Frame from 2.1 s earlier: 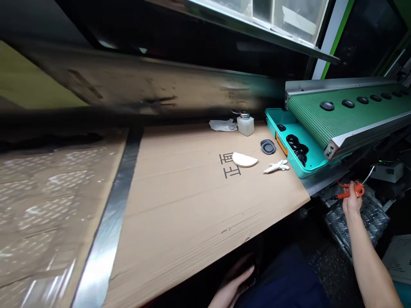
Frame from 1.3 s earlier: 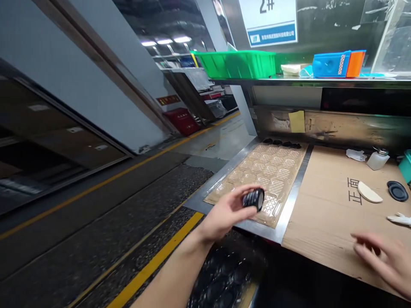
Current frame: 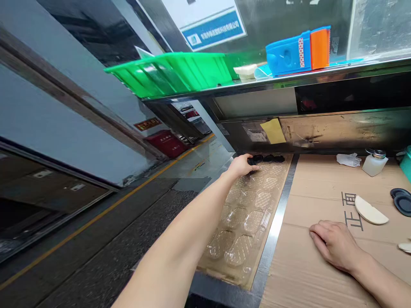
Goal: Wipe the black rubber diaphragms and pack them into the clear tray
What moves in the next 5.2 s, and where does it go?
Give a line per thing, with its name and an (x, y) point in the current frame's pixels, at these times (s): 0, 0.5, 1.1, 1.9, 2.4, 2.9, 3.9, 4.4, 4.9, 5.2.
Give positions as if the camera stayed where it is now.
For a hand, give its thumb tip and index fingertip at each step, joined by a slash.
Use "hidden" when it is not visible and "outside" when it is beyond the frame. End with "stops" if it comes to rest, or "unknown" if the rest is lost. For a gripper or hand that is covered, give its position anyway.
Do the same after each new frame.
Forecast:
stack of black rubber diaphragms: (249, 160) (270, 161) (280, 164) hidden hidden hidden hidden hidden hidden hidden
black oval rubber diaphragm: outside outside outside outside outside outside hidden hidden (343, 202) (337, 198)
white half-round sponge: (371, 211) (371, 211) (371, 211) hidden hidden hidden (338, 194) (340, 195) (360, 188) (355, 197)
left hand: (260, 168)/(253, 157) (281, 167)/(272, 155) (288, 166)/(281, 158) (305, 161)/(301, 154) outside outside (335, 186)/(347, 183) (334, 186)/(347, 188) (334, 188)/(344, 189) (329, 186)/(338, 186)
right hand: (315, 232)/(313, 238) (316, 233)/(315, 239) (317, 236)/(317, 241) (353, 211)/(351, 203) unknown

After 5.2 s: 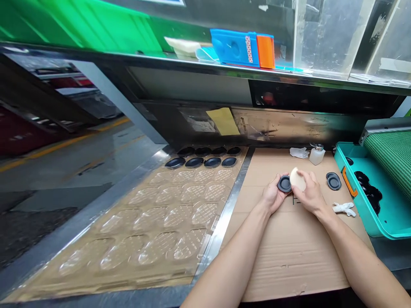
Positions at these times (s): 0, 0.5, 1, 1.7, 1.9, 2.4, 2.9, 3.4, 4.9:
black oval rubber diaphragm: (285, 184) (289, 185) (290, 189) (284, 191) (286, 190) (282, 181) (279, 183) (286, 186) (296, 200)
white half-round sponge: (297, 180) (296, 188) (296, 189) (290, 184) (291, 183) (305, 178) (299, 182) stops
white cloth-wrapped trimming tool: (345, 209) (345, 209) (345, 209) (345, 209) (345, 209) (345, 209) (345, 209) (332, 208) (300, 191)
left hand: (279, 175)/(287, 174) (286, 175)/(292, 175) (287, 177)/(294, 178) (285, 178)/(295, 177) (287, 178)/(295, 178) (277, 172)/(289, 174) (268, 175)/(287, 178) (276, 171)/(293, 180) (296, 182)/(301, 198)
right hand: (295, 186)/(296, 172) (295, 186)/(291, 185) (294, 187)/(290, 187) (293, 181)/(294, 178) (294, 182)/(295, 177) (308, 176)/(308, 174) (303, 179)/(305, 178) (333, 209)/(331, 209) (298, 191)/(298, 195)

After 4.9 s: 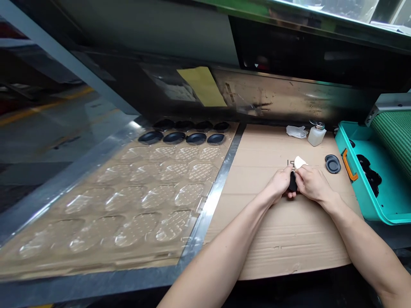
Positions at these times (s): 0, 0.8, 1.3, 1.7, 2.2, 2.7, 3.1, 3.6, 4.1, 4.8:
black oval rubber diaphragm: (292, 182) (294, 183) (282, 171) (281, 168) (286, 165) (281, 165) (283, 164) (289, 165) (282, 166) (265, 157)
white half-round sponge: (300, 163) (300, 163) (300, 163) (300, 163) (295, 161) (290, 162) (303, 164) (304, 166) (303, 165) (306, 167)
white cloth-wrapped trimming tool: (297, 174) (298, 173) (317, 168) (319, 185) (337, 190) stops
left hand: (293, 164)/(298, 181) (294, 166)/(300, 181) (280, 162)/(295, 166) (278, 159)/(295, 163) (281, 157)/(291, 153) (278, 157)/(288, 156) (277, 156)/(288, 153) (301, 173)/(287, 145) (290, 164)/(283, 158) (269, 162)/(262, 149)
right hand: (295, 174)/(295, 177) (295, 173)/(294, 176) (312, 164)/(309, 167) (310, 166)/(313, 174) (294, 172)/(293, 162) (291, 175)/(287, 164) (302, 172)/(301, 166) (303, 172)/(303, 165) (303, 172)/(303, 165) (303, 174)/(302, 169)

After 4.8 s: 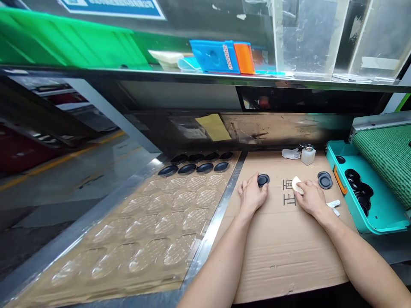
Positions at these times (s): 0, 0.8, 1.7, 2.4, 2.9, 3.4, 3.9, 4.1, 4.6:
black oval rubber diaphragm: (263, 180) (269, 217) (263, 210) (266, 210) (263, 211) (259, 212) (256, 213) stops
black oval rubber diaphragm: hidden outside outside outside outside (335, 159) (263, 183) (263, 179) (271, 182)
white half-round sponge: (297, 185) (295, 181) (288, 175) (286, 185) (280, 183) (274, 181) (267, 179) (266, 176) (264, 186)
left hand: (266, 184)/(259, 172) (266, 224)/(270, 208) (263, 215)/(266, 201) (265, 214)/(265, 195) (397, 151)/(390, 144) (342, 159)/(338, 154) (265, 173)/(269, 177) (263, 170)/(267, 174) (268, 173)/(276, 180)
right hand: (297, 191)/(297, 187) (294, 191)/(292, 184) (288, 185)/(286, 178) (282, 195)/(283, 188) unknown

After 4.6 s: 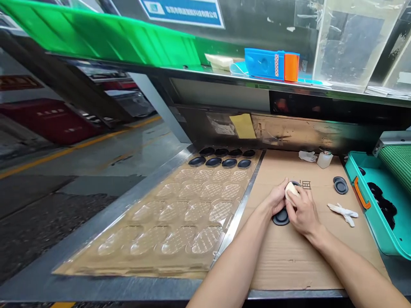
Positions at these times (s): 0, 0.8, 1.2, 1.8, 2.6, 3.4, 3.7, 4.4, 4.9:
black oval rubber diaphragm: (293, 186) (286, 190) (288, 187) (291, 187) (292, 188) (291, 189) (286, 182) (285, 181) (289, 183)
white half-round sponge: (291, 189) (293, 185) (296, 182) (296, 192) (300, 182) (308, 180) (307, 186) stops
white cloth-wrapped trimming tool: (344, 213) (344, 213) (344, 213) (344, 213) (344, 213) (344, 213) (344, 213) (334, 203) (327, 195)
left hand: (290, 176)/(298, 184) (289, 179)/(297, 181) (287, 177)/(296, 181) (290, 176)/(298, 180) (290, 178)/(297, 182) (287, 177)/(297, 181) (281, 176)/(292, 172) (279, 173)/(295, 177) (284, 171)/(295, 176)
right hand: (291, 195)/(287, 186) (292, 192)/(290, 184) (294, 192)/(292, 184) (294, 191)/(294, 185) (297, 186)/(299, 179) (306, 181)/(308, 176) (308, 185)/(309, 182) (318, 187)/(319, 182) (320, 188)/(319, 188)

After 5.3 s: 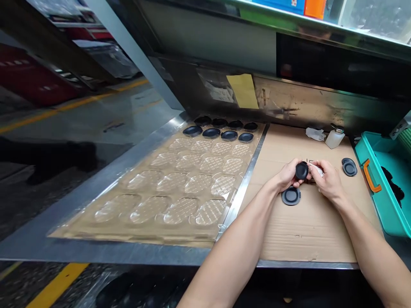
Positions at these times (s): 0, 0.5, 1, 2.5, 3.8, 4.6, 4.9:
black oval rubber diaphragm: (301, 171) (302, 174) (305, 177) (308, 179) (293, 164) (302, 165) (300, 164)
white half-round sponge: (318, 170) (318, 170) (318, 170) (318, 170) (318, 170) (304, 171) (307, 169)
white cloth-wrapped trimming tool: (315, 172) (316, 174) (315, 174) (318, 175) (343, 182) (350, 196) (350, 196)
left hand: (302, 160)/(310, 171) (302, 164)/(309, 175) (306, 164)/(310, 181) (308, 168)/(312, 184) (289, 159)/(302, 160) (297, 158)/(308, 160) (295, 159)/(306, 159)
right hand: (310, 168)/(309, 167) (311, 171)/(308, 170) (311, 172)/(308, 171) (312, 174)/(310, 175) (335, 172)/(335, 178) (301, 177)/(298, 168) (301, 178)/(296, 169)

